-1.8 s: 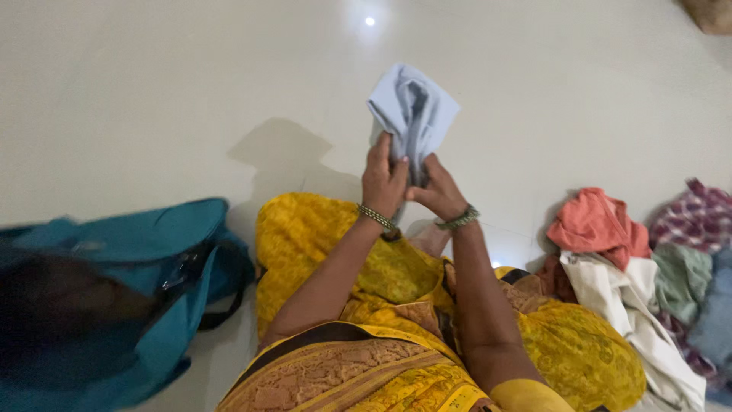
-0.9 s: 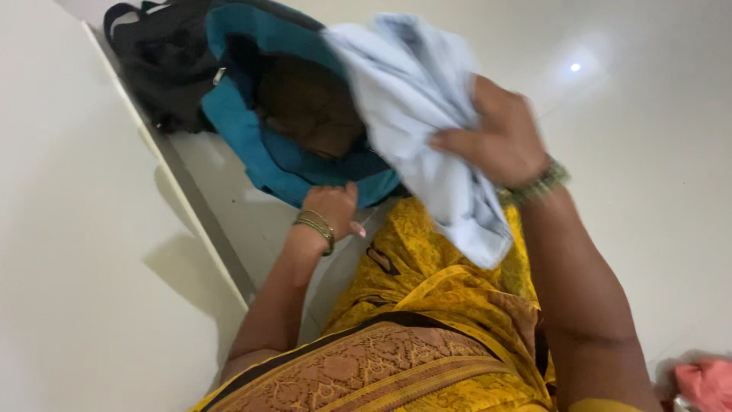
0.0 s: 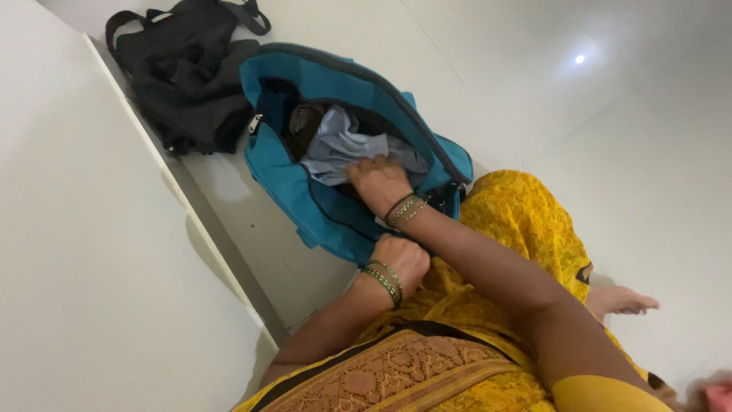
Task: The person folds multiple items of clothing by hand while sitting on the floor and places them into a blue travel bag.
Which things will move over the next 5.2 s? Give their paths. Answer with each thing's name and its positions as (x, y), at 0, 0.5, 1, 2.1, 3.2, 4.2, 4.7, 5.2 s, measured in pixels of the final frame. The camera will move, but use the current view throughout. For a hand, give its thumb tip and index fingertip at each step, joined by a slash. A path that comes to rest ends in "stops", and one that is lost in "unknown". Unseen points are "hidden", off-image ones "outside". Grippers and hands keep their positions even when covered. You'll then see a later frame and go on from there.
light blue garment: (357, 151) (363, 157) (355, 155) (409, 214) stops
teal blue travel bag: (349, 149) (344, 156) (344, 148) (376, 191) stops
left hand: (412, 272)/(409, 271) (346, 176)/(343, 179) (366, 166)/(360, 152) (425, 201)/(417, 166) (487, 206)/(473, 185) (497, 207)/(478, 190) (513, 218)/(492, 203) (520, 238)/(500, 224)
right hand: (360, 181)/(352, 169) (371, 196)/(367, 180) (372, 230)/(371, 221) outside outside outside outside unknown

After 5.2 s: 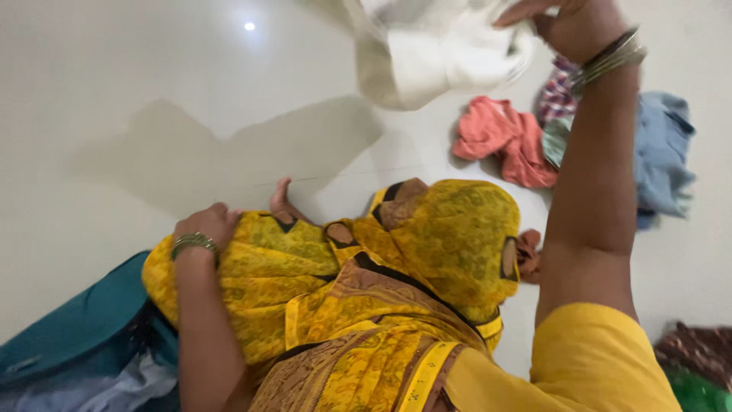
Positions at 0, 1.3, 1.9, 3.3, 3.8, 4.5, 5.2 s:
white dress: hidden (315, 124) (334, 123) (285, 83) (296, 109) (295, 109) (298, 121)
left hand: (239, 211)/(224, 217) (324, 174)/(306, 150) (275, 154)/(258, 116) (127, 126)/(132, 97) (249, 173)/(230, 158) (278, 170)/(256, 137) (251, 181)/(220, 152)

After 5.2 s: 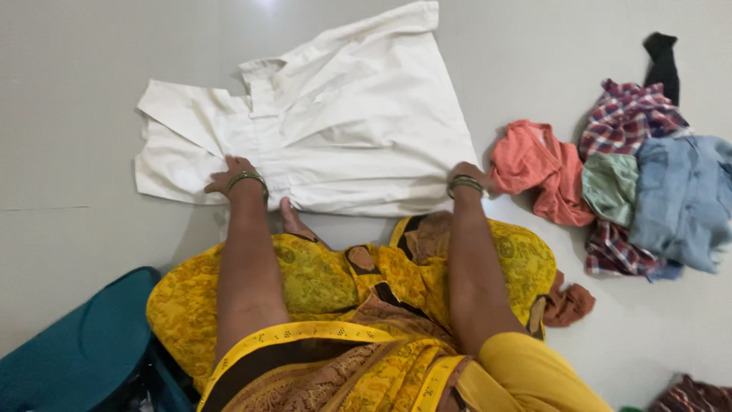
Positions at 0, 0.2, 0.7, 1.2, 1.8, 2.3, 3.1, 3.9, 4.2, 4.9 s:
white dress: (320, 132) (316, 143) (307, 132) (314, 128) (319, 128) (314, 118) (317, 110) (321, 122) stops
left hand: (263, 189)/(234, 155) (256, 165)/(252, 160) (243, 132)/(240, 127) (266, 100)/(259, 93) (247, 113)/(244, 107) (299, 129)/(280, 111) (317, 157)/(298, 135) (282, 181)/(268, 162) (310, 185)/(305, 164) (300, 183)/(296, 183)
right hand: (453, 182)/(460, 179) (441, 158)/(452, 150) (366, 161)/(373, 146) (337, 177)/(335, 157) (346, 172)/(346, 154) (387, 129)/(400, 112) (338, 163)/(344, 142) (419, 172)/(448, 165) (337, 204)/(335, 178) (370, 189)/(378, 163)

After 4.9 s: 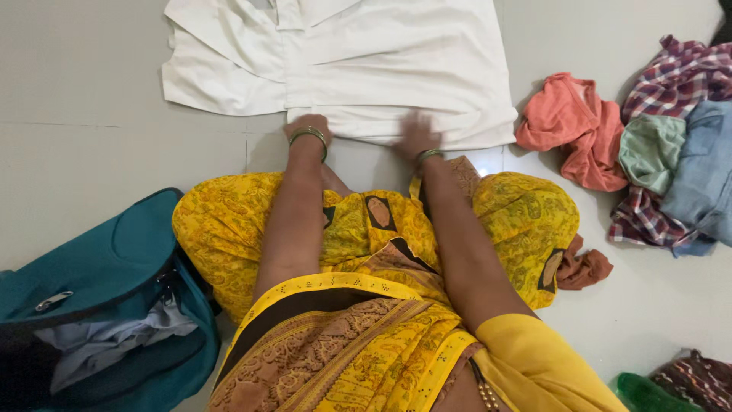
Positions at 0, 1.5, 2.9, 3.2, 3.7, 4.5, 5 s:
white dress: (349, 63) (334, 52) (389, 51) (392, 53) (390, 60) (363, 52) (366, 54)
left hand: (323, 132)/(319, 131) (275, 90)/(239, 79) (390, 70)/(380, 50) (340, 54)/(334, 49) (295, 91)/(285, 95) (331, 105)/(314, 77) (337, 99)/(316, 74)
right hand: (394, 145)/(404, 119) (425, 90)/(449, 74) (340, 170)/(343, 166) (341, 171)/(346, 167) (338, 174)/(343, 170) (334, 108)/(338, 87) (363, 108)/(375, 86)

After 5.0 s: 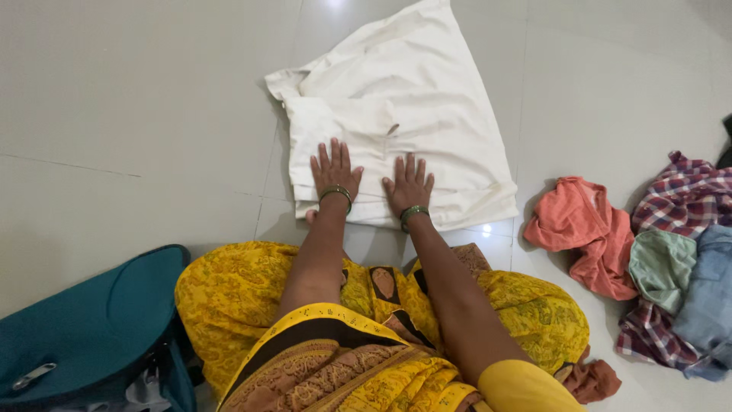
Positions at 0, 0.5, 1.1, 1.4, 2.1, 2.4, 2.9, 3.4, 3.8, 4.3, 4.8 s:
white dress: (395, 128) (397, 136) (402, 140) (402, 138) (409, 155) (411, 155) (411, 152) (411, 136) (401, 131) (401, 130) (405, 127)
left hand: (361, 167)/(343, 141) (365, 176)/(344, 148) (370, 179)/(353, 153) (372, 178)/(352, 153) (352, 233)/(342, 219) (344, 248)/(338, 214) (325, 208)/(327, 208) (308, 145)/(305, 131) (310, 184)/(289, 160) (313, 178)/(298, 161) (299, 192)/(296, 173)
right hand: (385, 177)/(399, 157) (358, 181)/(365, 157) (354, 155)/(362, 129) (426, 157)/(446, 138) (469, 251)/(469, 209) (494, 213)/(491, 213) (533, 244)/(528, 230) (514, 153)/(535, 119) (494, 191)/(505, 168) (482, 201)/(480, 200) (445, 137)/(434, 114)

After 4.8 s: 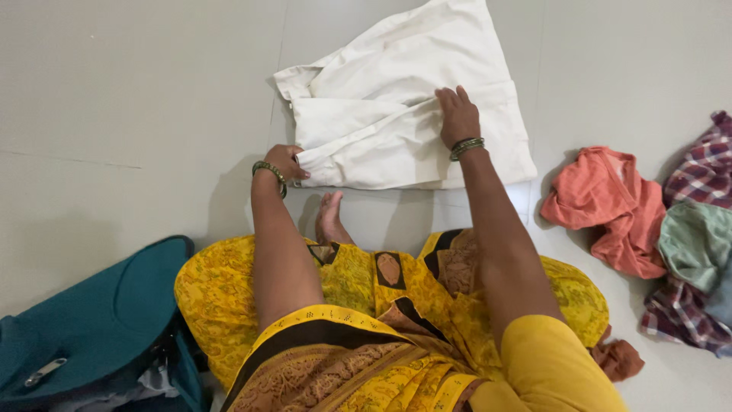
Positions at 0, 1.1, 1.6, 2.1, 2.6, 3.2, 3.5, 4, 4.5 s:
white dress: (409, 108) (403, 109) (403, 115) (403, 115) (391, 113) (407, 109) (396, 118) (398, 131) (407, 149)
left hand: (308, 178)/(305, 160) (309, 152)/(299, 152) (305, 171)/(295, 163) (303, 167)/(292, 167) (272, 148)/(264, 143) (296, 89)/(294, 62) (287, 80)/(294, 79) (269, 119)/(284, 119) (298, 167)/(299, 170)
right hand: (450, 116)/(439, 93) (466, 95)/(482, 73) (385, 156)/(405, 129) (459, 145)/(490, 131) (485, 131)/(518, 128) (387, 48)/(366, 26) (397, 48)/(394, 50) (498, 115)/(497, 117) (518, 142)/(513, 148)

